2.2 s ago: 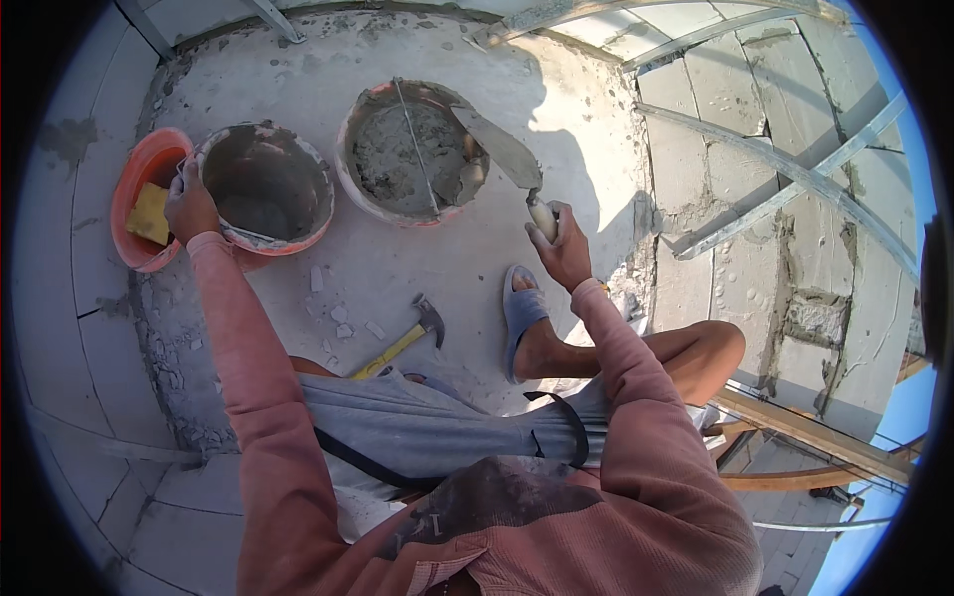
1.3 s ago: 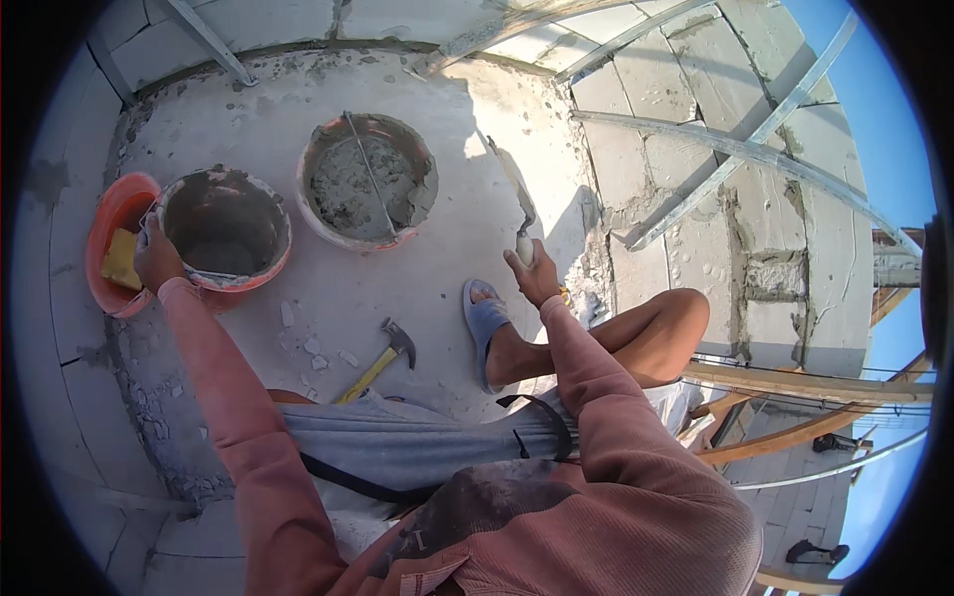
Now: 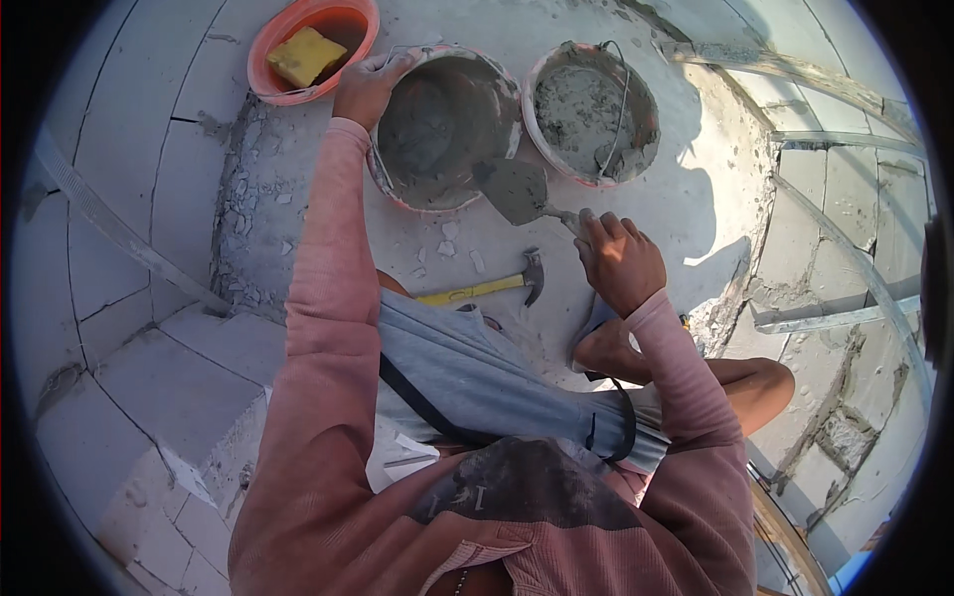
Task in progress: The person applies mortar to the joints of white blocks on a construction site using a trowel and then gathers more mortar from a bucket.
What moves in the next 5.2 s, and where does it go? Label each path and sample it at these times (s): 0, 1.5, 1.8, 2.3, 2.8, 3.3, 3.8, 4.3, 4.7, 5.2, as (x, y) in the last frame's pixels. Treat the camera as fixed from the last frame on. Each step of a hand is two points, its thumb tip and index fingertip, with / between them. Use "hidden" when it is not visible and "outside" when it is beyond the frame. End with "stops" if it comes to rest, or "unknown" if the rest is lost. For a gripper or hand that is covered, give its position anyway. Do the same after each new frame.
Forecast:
steel trowel with pale handle: (525, 197) (896, 263) (889, 273) (906, 256) (892, 255) (892, 255) (923, 246) (854, 183) (696, 166) (671, 187)
nearly empty mortar-coated bucket: (444, 130) hidden hidden hidden hidden hidden (394, 120) (420, 115) (426, 113) (433, 109)
right hand: (584, 242)/(590, 212) (914, 286)/(921, 288) (912, 283)/(919, 287) unknown

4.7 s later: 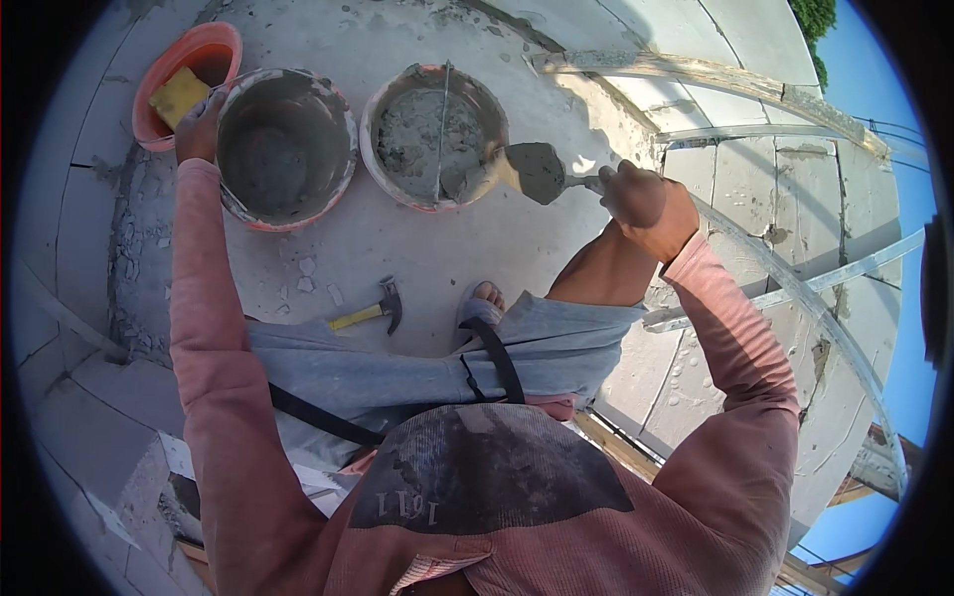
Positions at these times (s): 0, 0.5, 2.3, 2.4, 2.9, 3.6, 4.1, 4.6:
steel trowel with pale handle: (546, 176) (522, 200) (826, 185) (824, 189) (823, 168) (831, 191) (826, 193) (832, 202)
nearly empty mortar-coated bucket: (285, 149) (289, 145) (257, 154) stops
right hand: (613, 202)/(612, 172) (580, 238)/(584, 213) (815, 188)/(807, 192) (813, 196)/(804, 200) (798, 164)/(795, 172) (813, 194)/(807, 197) stops

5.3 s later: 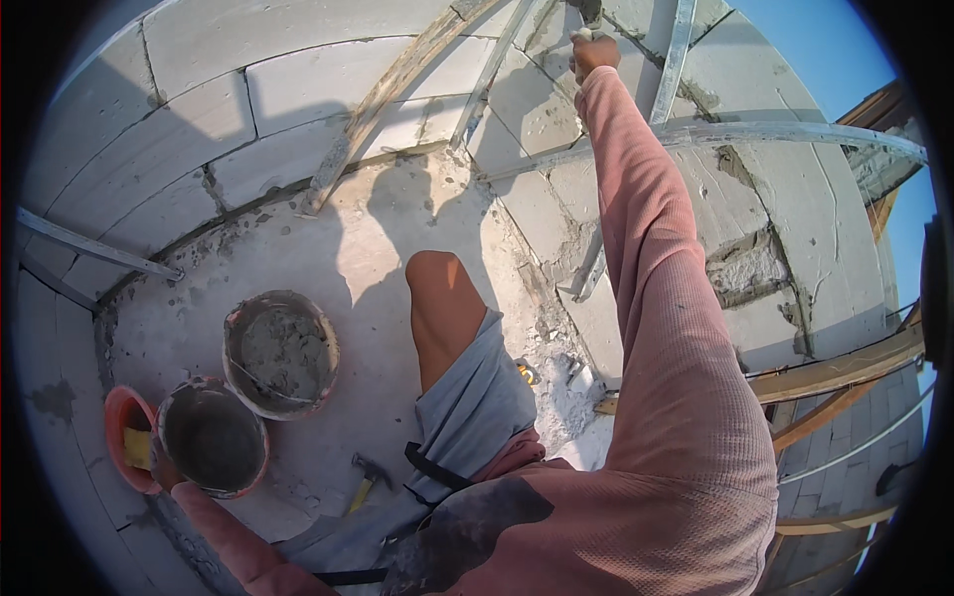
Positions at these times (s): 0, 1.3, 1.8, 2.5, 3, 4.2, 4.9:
steel trowel with pale handle: (589, 12) (726, 229) (760, 286) (374, 359) (407, 369) (749, 332) (727, 281)
nearly empty mortar-coated bucket: (213, 438) (217, 409) (239, 462) (241, 430) (229, 428) (204, 423) (216, 420)
left hand: (159, 430)/(156, 429) (158, 388)/(158, 394) (174, 480)/(136, 448) (174, 408)/(173, 410) (161, 411)/(161, 417) (152, 385)/(138, 380) (168, 388)/(156, 382)
right hand: (569, 30)/(578, 38) (706, 273)/(715, 271) (717, 316)/(720, 314) (417, 393)/(414, 401) (431, 368)/(449, 382) (714, 359)/(728, 363) (689, 309)/(693, 318)

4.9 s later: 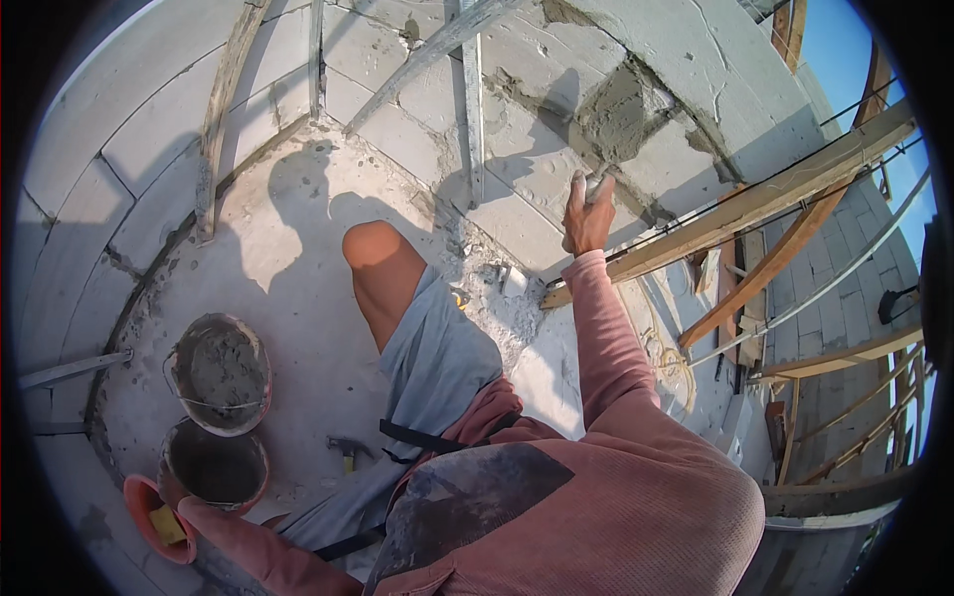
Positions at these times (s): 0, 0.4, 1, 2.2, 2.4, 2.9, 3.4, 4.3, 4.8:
steel trowel with pale handle: (614, 131) (601, 57) (578, 63) (528, 130) (595, 161) (572, 213) (475, 185) (310, 331) (256, 299)
nearly empty mortar-coated bucket: (215, 465) (214, 464) (217, 465) (209, 471) (210, 472) (217, 471) (226, 482) (227, 479) (230, 472)
left hand: (165, 458)/(155, 459) (164, 456)/(155, 458) (166, 461)/(162, 461) (160, 467)/(155, 468) (161, 468)/(155, 467) (180, 474)/(171, 464) (168, 484)/(171, 484) (178, 501)/(185, 506) (178, 478)/(184, 477)
right hand: (580, 173)/(591, 180) (570, 86)/(583, 99) (556, 103)/(574, 108) (541, 164)/(558, 163) (598, 200)/(610, 210) (557, 244)/(566, 247) (491, 226)/(486, 236) (337, 356)/(335, 340) (281, 314)/(295, 315)

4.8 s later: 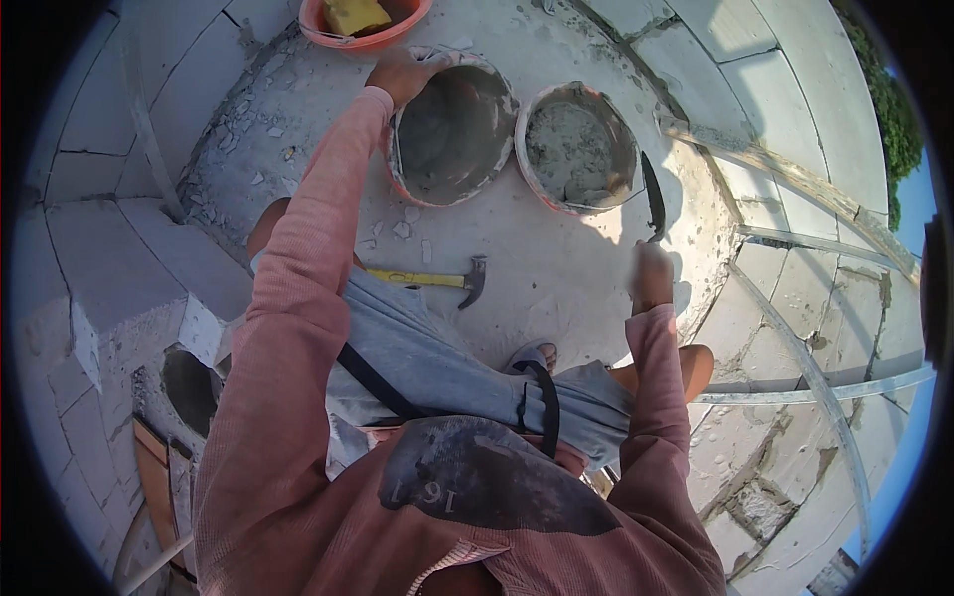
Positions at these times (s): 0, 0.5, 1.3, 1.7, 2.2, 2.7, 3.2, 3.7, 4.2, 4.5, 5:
steel trowel with pale handle: (656, 212) (487, 127) (394, 183) (451, 151) (608, 169) (594, 180) (473, 116) (411, 190) (427, 190) (548, 168) (520, 179)
nearly empty mortar-coated bucket: (452, 130) (432, 145) (410, 145) (409, 129) (416, 134) (413, 132) (417, 146) (419, 160) (417, 142) (408, 137) (400, 133)
left hand: (452, 53)/(438, 58) (442, 69)/(431, 77) (402, 62)/(397, 73) (376, 46)/(376, 61) (400, 44)/(393, 56) (387, 36)/(382, 55) (420, 51)/(408, 76) (431, 80)/(423, 92) (404, 50)/(398, 66) (385, 44)/(376, 63) (361, 41)/(361, 62)
right hand: (643, 239)/(635, 250) (502, 166)/(513, 158) (408, 192)/(414, 206) (489, 183)/(476, 205) (605, 219)/(620, 205) (597, 210)/(600, 214) (490, 157)/(494, 143) (428, 211)/(433, 209) (471, 226)/(446, 240) (518, 211)/(513, 205) (473, 230)/(505, 217)

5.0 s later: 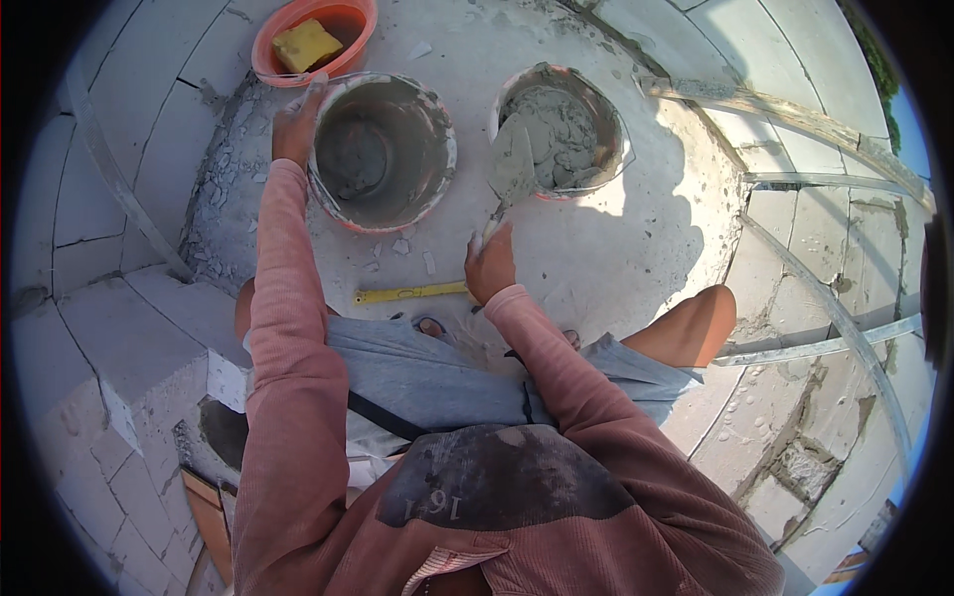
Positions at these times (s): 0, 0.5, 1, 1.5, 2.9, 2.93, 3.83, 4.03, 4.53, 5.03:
steel trowel with pale handle: (511, 173) (500, 222) (365, 141) (385, 133) (423, 211) (427, 198) (408, 180) (398, 161) (399, 193) (414, 140)
nearly empty mortar-coated bucket: (380, 152) (380, 148) (380, 159) (387, 163) (408, 167) (404, 169) (387, 165) stops
left hand: (319, 73)/(326, 91) (318, 73)/(319, 96) (320, 78)/(322, 106) (341, 75)/(342, 97) (391, 95)/(392, 80) (385, 98)/(388, 77) (354, 79)/(352, 87) (360, 71)/(359, 90) (360, 77)/(356, 89) (376, 79)/(366, 83)
right hand: (473, 233)/(503, 213) (486, 288)/(499, 257) (366, 186)/(371, 173) (418, 178)/(418, 163) (461, 217)/(460, 243) (457, 214)/(459, 234) (438, 214)/(439, 188) (434, 205)/(435, 177) (436, 216)/(434, 188) (448, 199)/(447, 169)

